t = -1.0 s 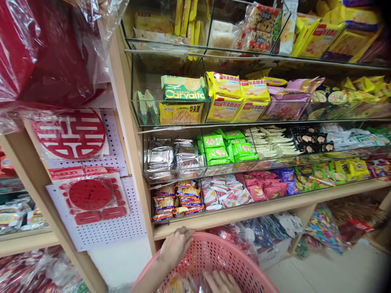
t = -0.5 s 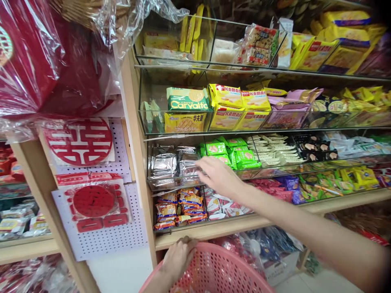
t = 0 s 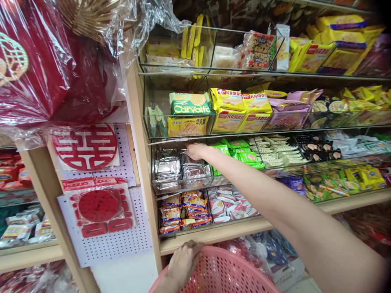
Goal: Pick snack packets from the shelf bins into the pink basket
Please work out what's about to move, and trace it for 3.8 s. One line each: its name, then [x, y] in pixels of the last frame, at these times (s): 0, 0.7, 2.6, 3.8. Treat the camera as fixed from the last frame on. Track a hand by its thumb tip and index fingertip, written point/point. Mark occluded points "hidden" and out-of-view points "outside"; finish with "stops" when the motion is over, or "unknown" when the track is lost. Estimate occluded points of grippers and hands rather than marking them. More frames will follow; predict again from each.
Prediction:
pink plastic basket: [214, 273] outside [211, 273] [216, 271]
right hand: [186, 153]/[184, 144] [193, 158]/[192, 146] unknown

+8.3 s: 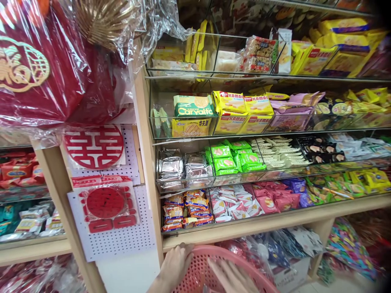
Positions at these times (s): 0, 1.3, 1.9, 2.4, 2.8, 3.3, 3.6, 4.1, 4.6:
pink plastic basket: [211, 271] [213, 271] [218, 274] outside outside outside [229, 292] [215, 277] [214, 278]
silver foil snack packet: [170, 155] [170, 159] [170, 159] [215, 232] outside outside outside [208, 292] outside
left hand: [191, 253]/[194, 250] [190, 254]/[193, 255] [190, 255]/[193, 252] [190, 254]/[193, 254] [192, 251]/[191, 256] [190, 251]/[188, 252] [200, 250]/[195, 245] stops

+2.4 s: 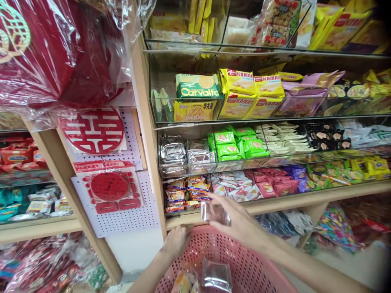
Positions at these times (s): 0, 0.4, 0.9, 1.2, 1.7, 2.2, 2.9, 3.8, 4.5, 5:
pink plastic basket: [223, 263] [217, 277] [218, 275] [226, 262] [213, 250] [213, 251] [215, 248] [214, 249] [225, 267] [221, 264]
silver foil snack packet: [215, 213] [214, 265] [211, 269] [209, 267] [207, 262] [206, 263] [211, 256] [211, 256] [211, 256] hidden
silver foil snack packet: hidden hidden hidden hidden [196, 145] [196, 145] [196, 145] [195, 143] [213, 227] [210, 250]
left hand: [191, 231]/[194, 232] [193, 229]/[192, 233] [191, 229]/[189, 230] [200, 228]/[195, 224] [203, 228]/[200, 226] [202, 228]/[199, 228] [201, 228]/[199, 227] [200, 228]/[199, 226] stops
right hand: [214, 222]/[206, 195] [218, 273]/[204, 243] [214, 284]/[202, 244] [215, 286]/[201, 246] [209, 267]/[198, 248] [206, 269]/[199, 248] [200, 151]/[195, 142] [196, 148]/[187, 132] [221, 235]/[206, 213] [221, 261]/[204, 241]

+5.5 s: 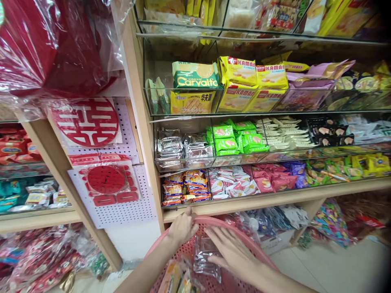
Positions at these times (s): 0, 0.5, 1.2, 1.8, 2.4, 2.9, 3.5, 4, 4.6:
pink plastic basket: [215, 259] [218, 261] [216, 263] [217, 258] [217, 251] [213, 246] [214, 249] [217, 255] [218, 268]
silver foil snack packet: hidden hidden hidden hidden [168, 135] [168, 135] [170, 135] [173, 139] [216, 241]
right hand: [212, 257]/[205, 231] [224, 281]/[227, 280] [226, 285]/[215, 271] [221, 281]/[218, 269] [231, 211]/[222, 201] [177, 142]/[170, 135] [182, 139]/[178, 133] [183, 135]/[182, 128] [226, 233]/[225, 227]

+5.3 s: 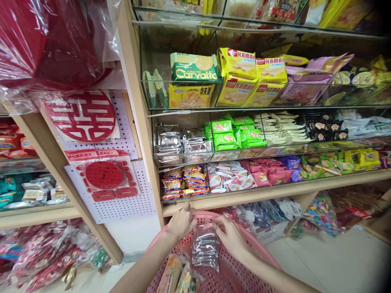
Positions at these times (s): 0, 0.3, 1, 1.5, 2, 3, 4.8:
pink plastic basket: [214, 256] [214, 252] [213, 247] [215, 243] [212, 238] [220, 256] [216, 246]
silver foil snack packet: hidden hidden [168, 132] [168, 132] [165, 130] [206, 192] [206, 234]
right hand: [217, 226]/[214, 225] [208, 246]/[205, 230] [206, 247]/[203, 226] [188, 145]/[188, 140] [163, 138]/[160, 120] [204, 203]/[198, 181] unknown

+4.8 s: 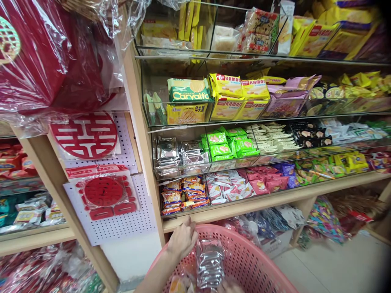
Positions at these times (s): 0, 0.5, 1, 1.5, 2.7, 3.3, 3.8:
pink plastic basket: [221, 262] [220, 260] [217, 255] [217, 255] [217, 255] [228, 280] [227, 282]
silver foil snack packet: [191, 148] [191, 148] [191, 148] [191, 148] [191, 148] [195, 171] outside

